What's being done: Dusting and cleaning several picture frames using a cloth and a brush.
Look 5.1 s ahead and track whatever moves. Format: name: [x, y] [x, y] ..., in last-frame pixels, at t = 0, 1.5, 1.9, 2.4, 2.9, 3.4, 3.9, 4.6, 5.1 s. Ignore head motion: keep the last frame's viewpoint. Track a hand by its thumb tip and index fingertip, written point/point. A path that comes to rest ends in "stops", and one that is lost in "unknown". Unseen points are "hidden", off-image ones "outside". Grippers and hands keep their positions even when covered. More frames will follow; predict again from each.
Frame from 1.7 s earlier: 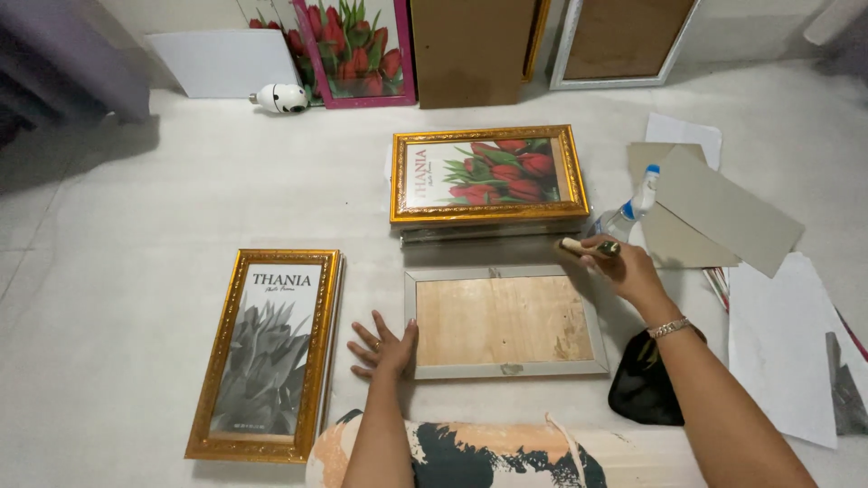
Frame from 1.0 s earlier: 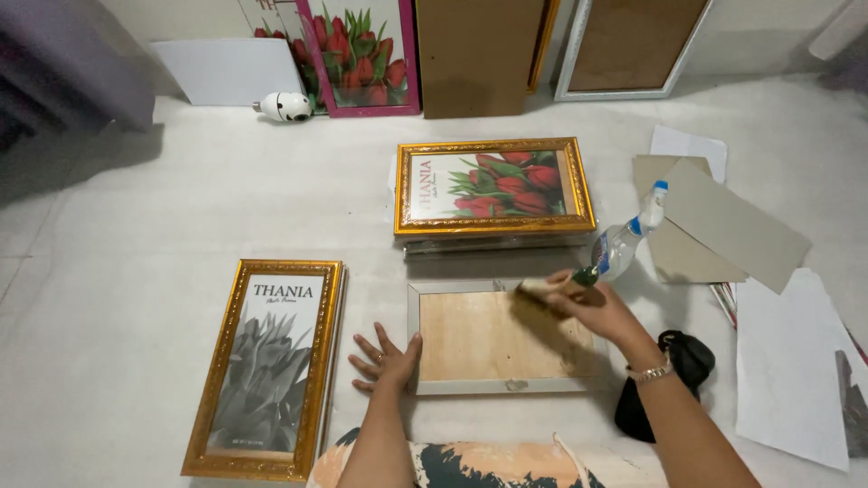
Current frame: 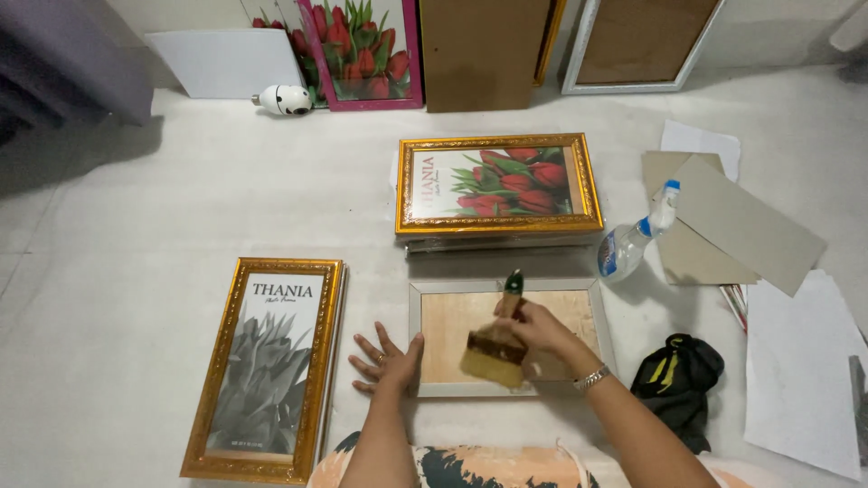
wide paintbrush with green-tipped wooden handle: [499, 336] [457, 275] [447, 360] [442, 281] [448, 270] [452, 333] [470, 339] [508, 352] [550, 285]
left hand: [420, 333]/[376, 326] [410, 329]/[377, 327] [402, 327]/[378, 327] [400, 327]/[377, 327] [399, 327]/[377, 327] [400, 327]/[377, 327] [404, 324]/[375, 325] [437, 347]/[376, 327] [437, 347]/[376, 328]
right hand: [495, 325]/[501, 325] [454, 282]/[457, 270] [439, 348]/[447, 342] [439, 290]/[450, 286] [443, 280]/[450, 272] [445, 324]/[454, 321] [470, 322]/[473, 322] [508, 335]/[503, 328] [556, 284]/[553, 273]

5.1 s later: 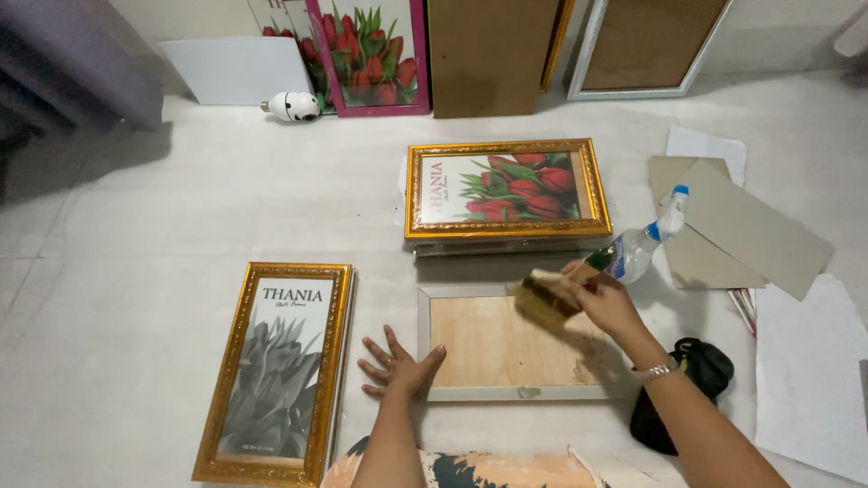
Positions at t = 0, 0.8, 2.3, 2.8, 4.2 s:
wide paintbrush with green-tipped wooden handle: [559, 289] [575, 340] [457, 293] [577, 299] [466, 360]
left hand: [445, 350]/[384, 331] [444, 348]/[384, 331] [412, 334]/[382, 330] [410, 333]/[382, 329] [401, 334]/[381, 332]
right hand: [565, 288]/[561, 276] [585, 324]/[579, 316] [469, 292]/[473, 279] [579, 299]/[587, 302] [480, 354]/[483, 344]

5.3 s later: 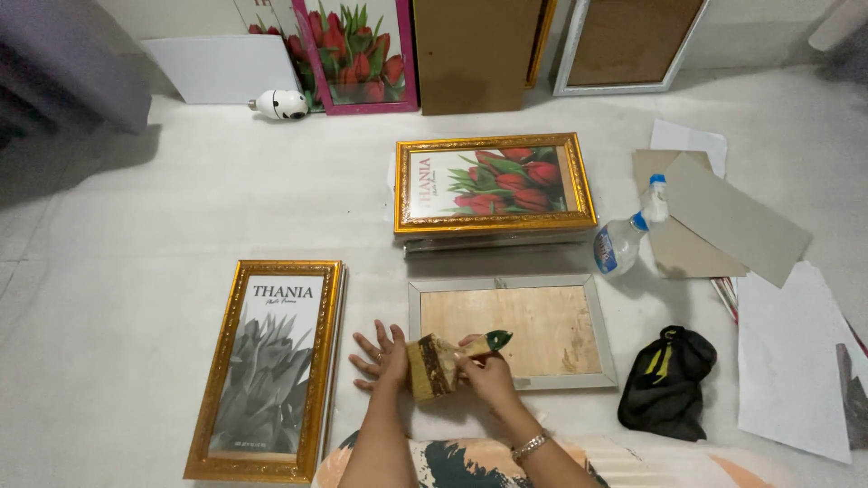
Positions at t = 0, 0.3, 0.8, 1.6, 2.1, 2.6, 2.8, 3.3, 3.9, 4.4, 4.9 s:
wide paintbrush with green-tipped wooden handle: [448, 362] [566, 343] [487, 351] [601, 324] [485, 323] [533, 304] [449, 320] [589, 310] [434, 297] [627, 290] [599, 283]
right hand: [461, 358]/[459, 344] [577, 345]/[584, 336] [504, 345]/[508, 328] [596, 324]/[608, 320] [494, 322]/[502, 312] [541, 307]/[550, 298] [456, 318]/[462, 306] [596, 305]/[607, 304] [444, 292]/[452, 285] [632, 287]/[642, 293] [607, 283]/[606, 275]

